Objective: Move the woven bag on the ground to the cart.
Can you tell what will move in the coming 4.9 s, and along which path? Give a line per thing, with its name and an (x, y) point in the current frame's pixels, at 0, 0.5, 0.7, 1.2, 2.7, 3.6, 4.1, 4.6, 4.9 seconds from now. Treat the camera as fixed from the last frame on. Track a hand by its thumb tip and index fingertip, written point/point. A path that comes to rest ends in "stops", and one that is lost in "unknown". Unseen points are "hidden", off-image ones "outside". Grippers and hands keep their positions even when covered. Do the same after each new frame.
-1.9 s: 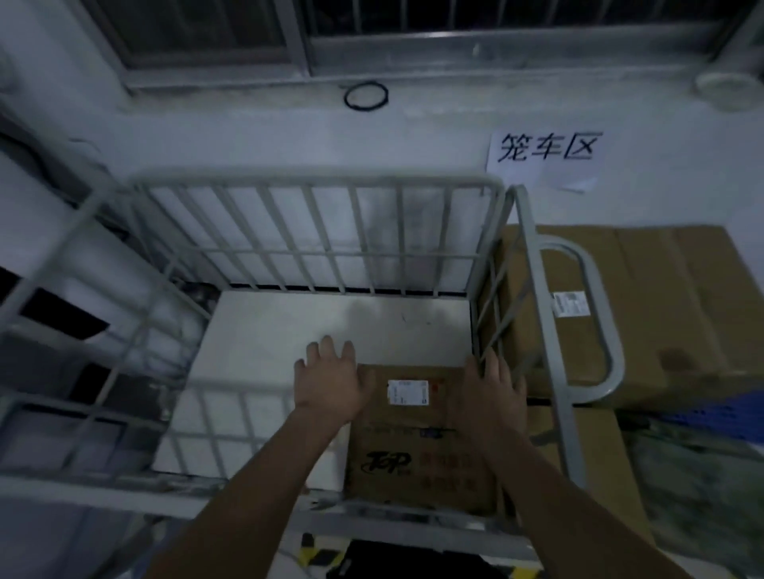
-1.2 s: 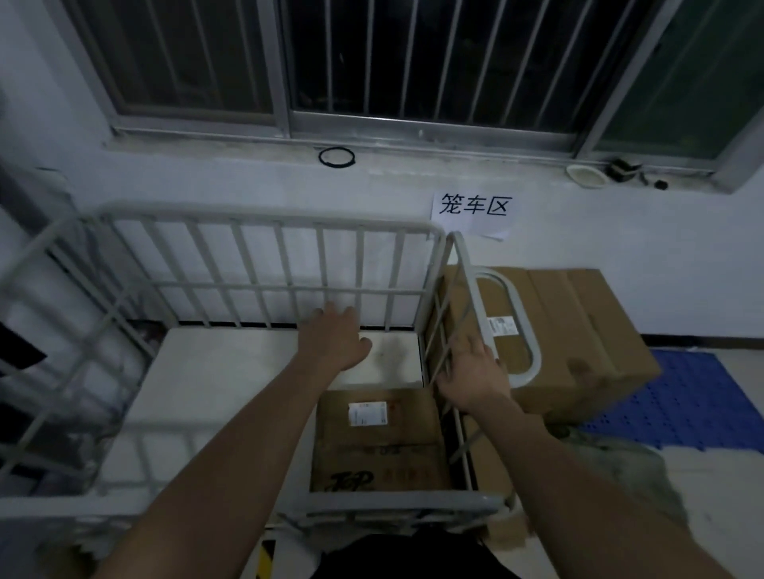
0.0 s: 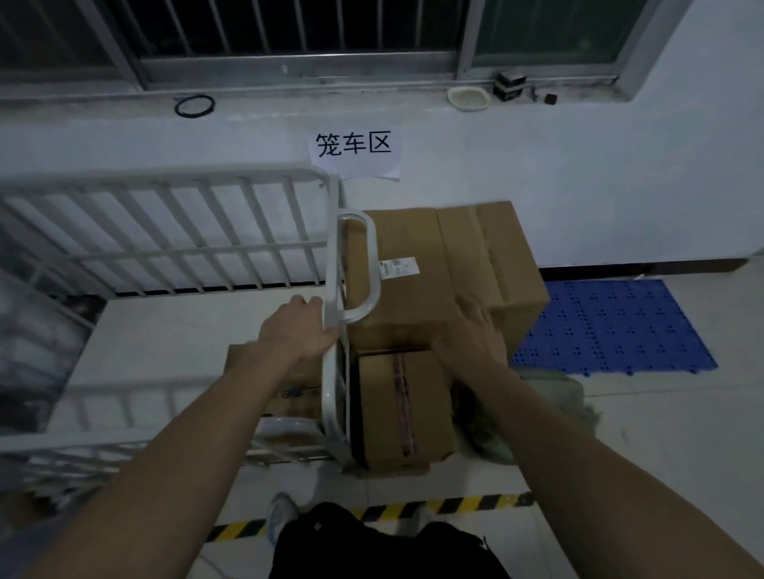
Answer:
small cardboard box with red printed tape: (405, 406) (405, 406) (405, 406) (405, 406) (440, 375) (462, 300) (383, 266) (183, 238) (191, 269)
left hand: (338, 324)/(318, 303) (364, 355)/(348, 338) (376, 370)/(358, 368) (389, 422)/(379, 398) (429, 371)/(397, 352) (450, 272)/(393, 256) (369, 238)/(321, 209) (169, 214)/(136, 182) (191, 270)/(155, 231)
right hand: (443, 335)/(445, 304) (458, 371)/(470, 339) (444, 398)/(456, 365) (431, 428)/(438, 398) (452, 365)/(467, 342) (476, 276)/(505, 243) (393, 245)/(439, 217) (192, 222)/(255, 199) (200, 267)/(256, 243)

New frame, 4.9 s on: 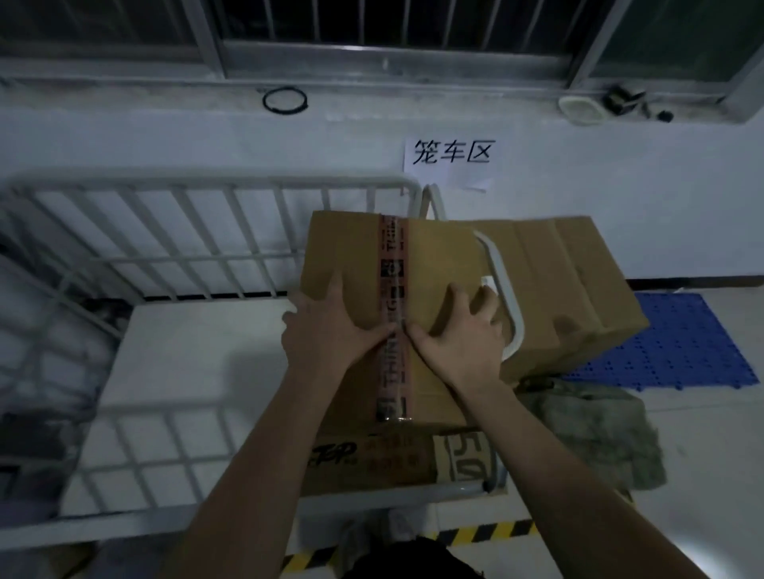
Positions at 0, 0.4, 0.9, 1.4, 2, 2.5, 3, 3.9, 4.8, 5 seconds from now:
small cardboard box with red printed tape: (393, 320) (366, 376) (363, 392) stops
left hand: (404, 325)/(333, 268) (373, 388)/(321, 355) (368, 407)/(322, 369) (370, 408)/(326, 367) (334, 360)/(312, 354) (320, 352)/(298, 332) (321, 368)/(296, 341) (383, 373)/(357, 341) (671, 439)/(630, 412) (694, 450)/(649, 424)
right hand: (407, 320)/(455, 287) (373, 370)/(410, 345) (371, 384)/(404, 359) (375, 388)/(410, 362) (399, 369)/(412, 343) (412, 352)/(426, 322) (419, 374)/(429, 331) (468, 386)/(483, 345) (743, 445)/(725, 403) outside/(744, 408)

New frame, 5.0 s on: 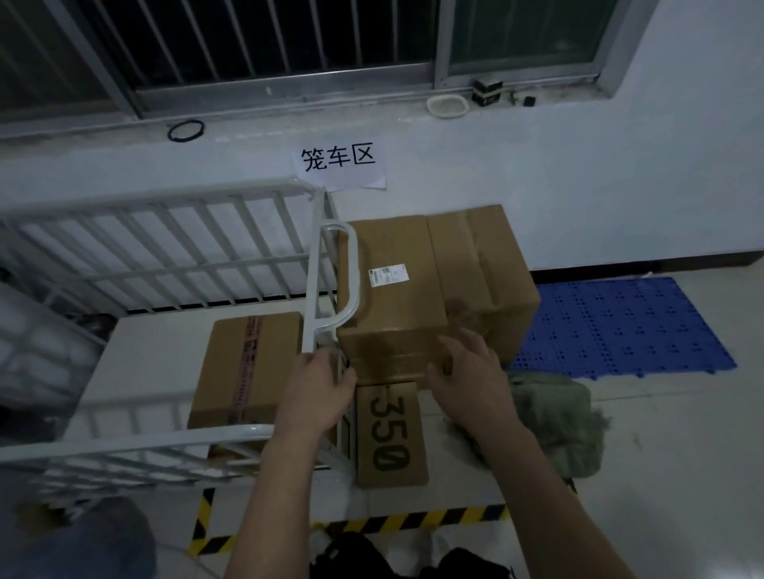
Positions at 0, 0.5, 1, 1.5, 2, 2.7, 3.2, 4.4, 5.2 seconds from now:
brown shoebox marked 350: (390, 435) (390, 435) (390, 435) (390, 435) (389, 435) (402, 436) (423, 411) (354, 348) (157, 290)
left hand: (353, 362)/(341, 348) (362, 379)/(353, 365) (376, 421)/(367, 403) (378, 433)/(369, 418) (387, 434)/(374, 416) (404, 434)/(384, 412) (421, 407)/(399, 380) (334, 320)/(290, 291) (155, 282)/(128, 248)
right hand: (430, 363)/(440, 335) (436, 380)/(446, 355) (413, 422)/(421, 399) (400, 432)/(405, 416) (398, 431)/(406, 415) (402, 434)/(417, 416) (430, 403)/(451, 386) (359, 319)/(402, 285) (166, 275)/(211, 244)

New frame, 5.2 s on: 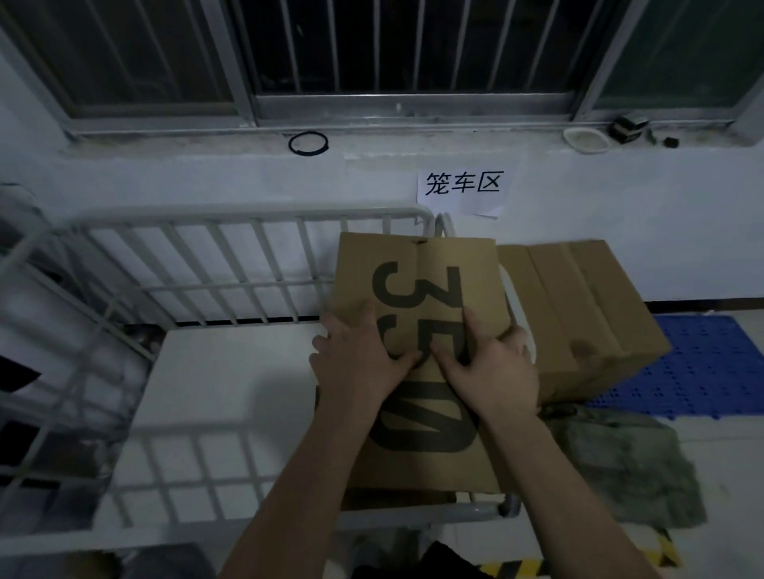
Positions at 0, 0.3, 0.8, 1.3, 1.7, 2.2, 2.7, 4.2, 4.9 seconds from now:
brown shoebox marked 350: (420, 358) (402, 339) (391, 378) (383, 397) stops
left hand: (424, 350)/(370, 302) (409, 339)/(359, 299) (392, 383)/(351, 345) (381, 403)/(345, 363) (382, 408)/(340, 364) (365, 377)/(348, 364) (359, 372)/(331, 333) (504, 348)/(479, 324) (641, 331)/(607, 302)
right hand: (435, 342)/(469, 304) (411, 326)/(444, 297) (399, 374)/(426, 343) (393, 394)/(417, 362) (399, 394)/(418, 362) (421, 385)/(427, 367) (431, 367)/(440, 345) (562, 369)/(560, 346) (700, 344)/(687, 321)

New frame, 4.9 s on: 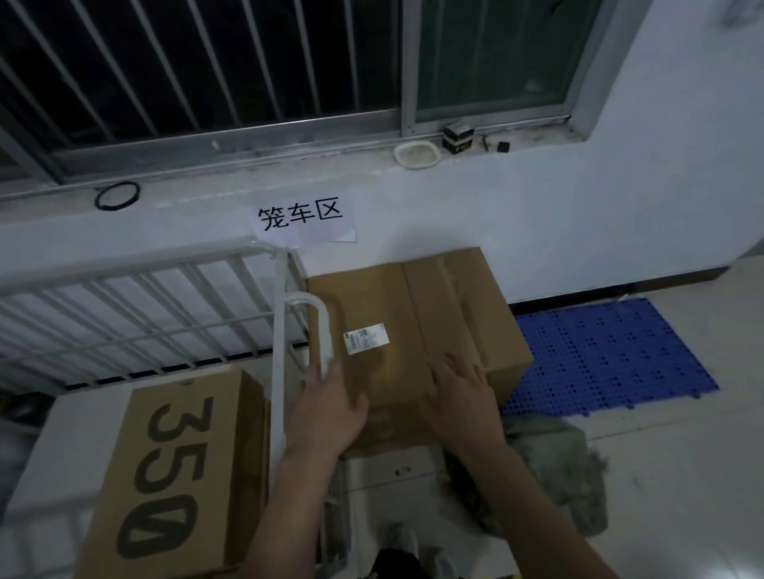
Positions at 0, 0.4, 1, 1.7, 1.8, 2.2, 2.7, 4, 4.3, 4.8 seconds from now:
long cardboard box with clear tape: (464, 314) (464, 314) (464, 314) (464, 314) (464, 314) (475, 313) (499, 296) (557, 274) (534, 256) (360, 211)
left hand: (364, 388)/(341, 356) (380, 356)/(355, 325) (429, 344)/(402, 320) (446, 345)/(430, 336) (446, 343)/(428, 331) (468, 335)/(448, 318) (504, 317)/(467, 291) (577, 252)/(482, 286) (567, 252)/(457, 237) (346, 213)/(250, 191)
right hand: (424, 395)/(426, 366) (443, 359)/(447, 338) (524, 322)/(528, 298) (492, 337)/(493, 319) (487, 331)/(492, 318) (503, 327)/(510, 313) (519, 306)/(541, 289) (617, 257)/(641, 253) (593, 233)/(641, 220) (386, 194)/(431, 154)

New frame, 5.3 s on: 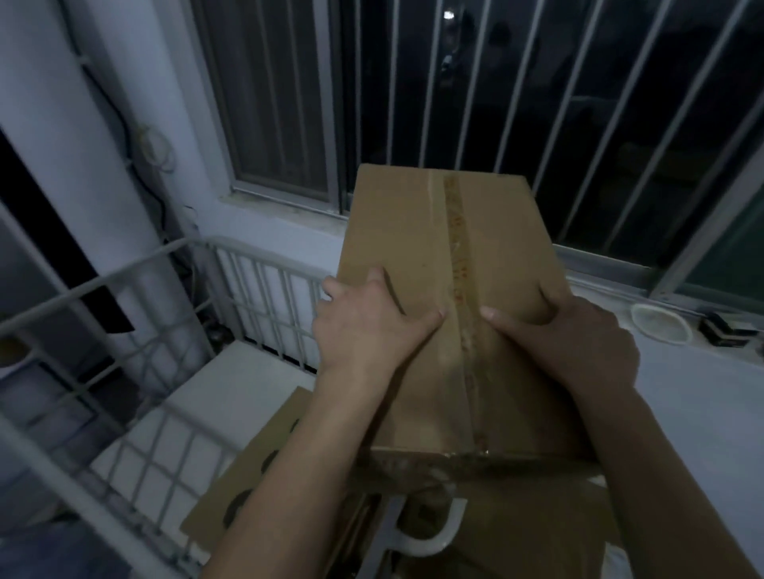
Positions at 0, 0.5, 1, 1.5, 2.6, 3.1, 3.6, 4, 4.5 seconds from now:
long cardboard box with clear tape: (461, 304) (384, 249) (375, 259) (369, 302) (361, 387) (357, 407) (365, 407) stops
left hand: (446, 308)/(376, 281) (376, 253)/(321, 256) (397, 264)/(332, 273) (393, 309)/(338, 324) unknown
right hand: (483, 310)/(544, 287) (399, 245)/(431, 225) (397, 243)/(400, 218) (387, 293)/(390, 267) (380, 389)/(391, 355) (384, 410)/(384, 372) (379, 381)/(377, 372) (385, 337)/(381, 321) (399, 303)/(400, 286)

